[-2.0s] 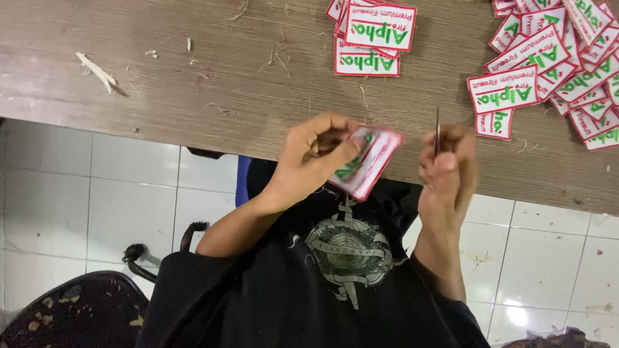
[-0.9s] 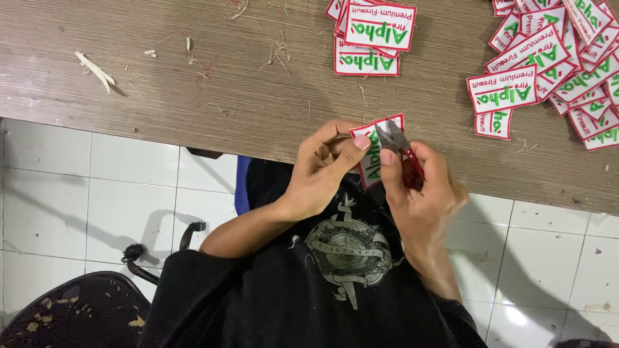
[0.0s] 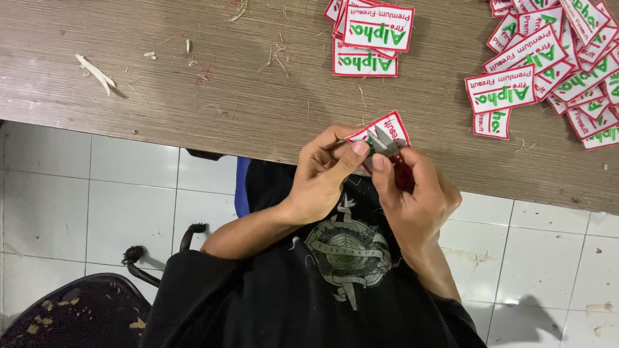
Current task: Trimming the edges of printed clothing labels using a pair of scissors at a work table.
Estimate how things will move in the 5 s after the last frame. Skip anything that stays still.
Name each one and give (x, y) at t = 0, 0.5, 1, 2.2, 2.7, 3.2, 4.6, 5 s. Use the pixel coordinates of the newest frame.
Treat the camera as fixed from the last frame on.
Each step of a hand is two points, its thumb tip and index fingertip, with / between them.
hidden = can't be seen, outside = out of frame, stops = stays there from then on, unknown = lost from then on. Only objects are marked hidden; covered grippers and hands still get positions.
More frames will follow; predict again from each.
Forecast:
red-handled thread snips: (396, 159) (416, 165) (404, 163) (405, 180) (425, 158) (412, 156) (444, 149) (476, 146)
white Alpha label with red border: (380, 142) (375, 164) (362, 174) (361, 175) (375, 155) (368, 139) (384, 143) (409, 136)
left hand: (373, 141)/(379, 132) (388, 149)/(390, 132) (371, 154)/(371, 148) (375, 171)/(377, 151) (377, 186)/(375, 168) (366, 162)/(367, 160) (374, 163)/(374, 151) (256, 98)/(307, 97)
right hand: (383, 152)/(396, 156) (399, 154)/(402, 159) (392, 161)/(413, 165) (381, 180)/(390, 184) (396, 156)/(395, 161) (400, 160)/(426, 145) (410, 142)/(413, 142) (441, 139)/(438, 145)

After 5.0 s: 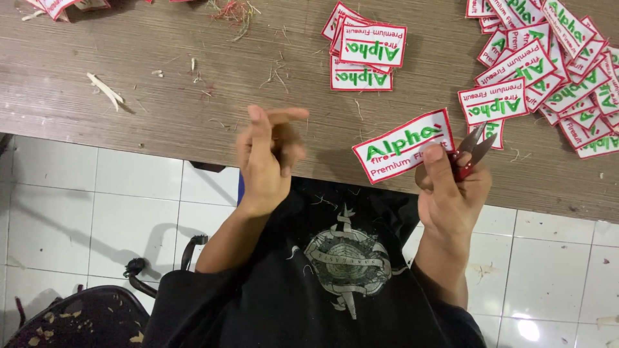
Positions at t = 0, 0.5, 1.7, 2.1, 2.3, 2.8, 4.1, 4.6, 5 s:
red-handled thread snips: (468, 155) (450, 152) (389, 169) (384, 169) (446, 155) (432, 217) (555, 133) (471, 145) (399, 144)
white Alpha label with red border: (403, 146) (388, 151) (373, 129) (374, 135) (381, 142) (377, 188) (531, 83) (501, 74) (501, 74)
white Alpha label with red border: (361, 75) (361, 75) (361, 75) (361, 75) (361, 75) (361, 75) (361, 75) (345, 122) (350, 138)
left hand: (256, 112)/(305, 111) (361, 173)/(365, 164) (360, 153)/(364, 149) (362, 157)/(365, 151) (364, 163)/(367, 159) (323, 130)/(348, 132) (362, 177)/(382, 170) (340, 126)/(335, 102) (335, 140)/(331, 126)
right hand: (434, 149)/(432, 155) (419, 147)/(419, 157) (375, 170)/(391, 169) (374, 172)/(390, 172) (415, 154)/(436, 122) (405, 216)/(403, 200) (545, 106)/(544, 109) (452, 128)/(463, 121) (362, 143)/(391, 117)

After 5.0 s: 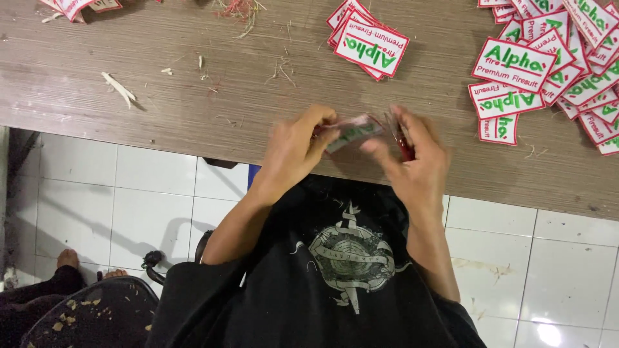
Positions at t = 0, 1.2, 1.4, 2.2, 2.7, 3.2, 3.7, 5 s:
red-handled thread snips: (402, 139) (476, 132) (453, 148) (412, 163) (416, 149) (398, 162) (402, 161) (398, 176)
white Alpha label with red border: (352, 132) (421, 123) (395, 118) (352, 147) (352, 152) (357, 163) (366, 160) (344, 174)
left hand: (338, 135)/(334, 121) (298, 108)/(308, 92) (325, 134)/(341, 130) (352, 150)/(357, 147) (352, 152)/(358, 133) (357, 164)/(366, 139) (368, 168)/(376, 141) (348, 153)/(355, 137)
right hand: (364, 138)/(394, 111) (453, 114)/(448, 138) (424, 127)/(417, 141) (370, 146)/(384, 142) (421, 152)/(416, 138) (383, 158)/(408, 159) (384, 156)/(412, 158) (386, 165)/(403, 167)

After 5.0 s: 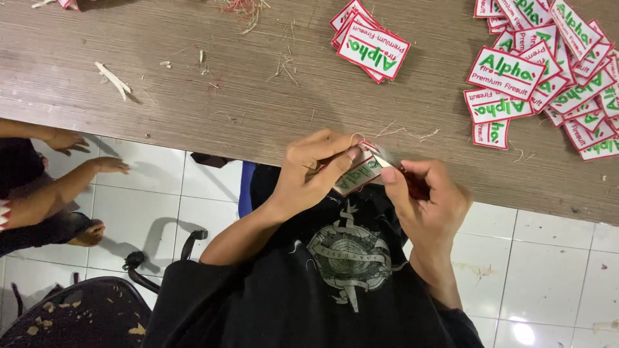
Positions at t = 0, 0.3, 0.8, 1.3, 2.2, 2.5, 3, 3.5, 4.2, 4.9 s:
red-handled thread snips: (401, 175) (403, 169) (410, 173) (470, 147) (398, 164) (387, 163) (434, 149) (434, 155) (425, 136) (380, 169)
white Alpha label with red border: (358, 170) (359, 176) (364, 181) (408, 150) (397, 133) (391, 141) (392, 151) (388, 145) (382, 132) (377, 134)
left hand: (356, 152)/(363, 135) (357, 158)/(368, 145) (362, 159)/(376, 145) (362, 189)/(366, 163) (363, 155)/(365, 144) (361, 160)/(367, 149) (359, 160)/(365, 155) (331, 127)/(312, 70) (348, 147)/(349, 136) (351, 163)/(352, 151)
right hand: (390, 164)/(407, 167) (389, 164)/(407, 166) (383, 169)/(400, 170) (449, 141)/(443, 145) (391, 165)/(414, 164) (385, 167)/(403, 166) (398, 146)/(400, 143) (405, 150)/(415, 178) (424, 149)/(421, 150) (374, 171)/(394, 168)

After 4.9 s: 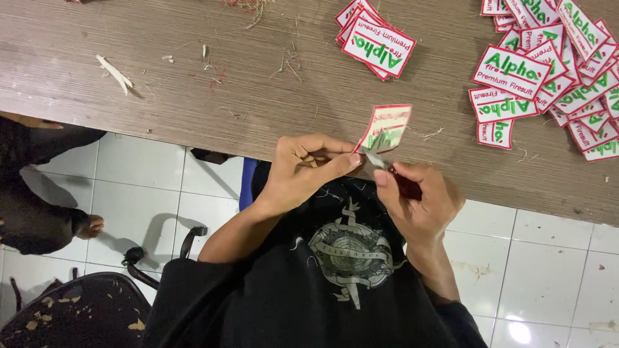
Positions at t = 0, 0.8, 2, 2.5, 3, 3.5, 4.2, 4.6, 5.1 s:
red-handled thread snips: (385, 166) (394, 177) (420, 172) (416, 188) (432, 165) hidden hidden (418, 172) (395, 167)
white Alpha label with red border: (384, 130) (384, 148) (377, 158) (373, 166) (360, 176) (359, 179) (359, 180) (361, 186) (353, 185)
left hand: (357, 160)/(358, 148) (361, 172)/(363, 160) (295, 101)/(294, 63) (362, 160)/(363, 151) (354, 155)/(361, 153) (358, 159)/(365, 158) (359, 158)/(366, 156) (363, 166)/(368, 156) (354, 162)/(364, 152)
right hand: (379, 168)/(400, 165) (376, 176)/(399, 169) (395, 162)/(412, 189) (386, 169)/(401, 156) (458, 161)/(429, 153) (400, 164)/(394, 179) (404, 165)/(397, 184) (401, 164)/(402, 167) (387, 168)/(409, 166)

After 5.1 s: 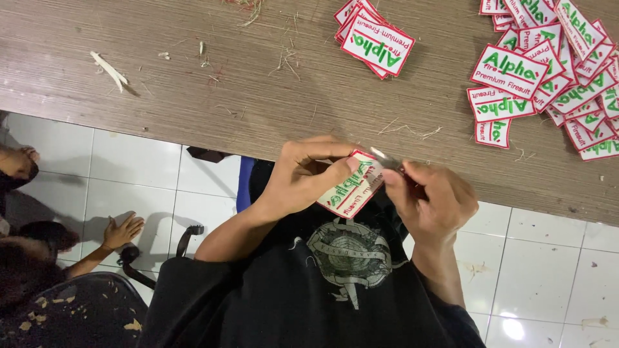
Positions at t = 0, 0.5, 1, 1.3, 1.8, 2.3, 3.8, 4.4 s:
red-handled thread snips: (395, 166) (402, 173) (409, 173) (407, 175) (408, 179) (418, 160) (406, 162) (406, 162)
white Alpha label with red border: (352, 185) (368, 177) (368, 177) (369, 180) (364, 186) (369, 164) (366, 158) (367, 153)
left hand: (354, 161)/(363, 151) (354, 156)/(364, 144) (355, 156)/(366, 142) (357, 158)/(368, 147) (370, 144)/(373, 135) (368, 155)/(371, 141) (366, 150)/(368, 121) (365, 153)/(368, 134)
right hand: (387, 168)/(408, 166) (385, 173)/(413, 166) (394, 173)/(421, 167) (390, 172)/(414, 167) (386, 174)/(396, 174) (418, 164)/(417, 167) (394, 159)/(406, 167) (393, 158)/(410, 167)

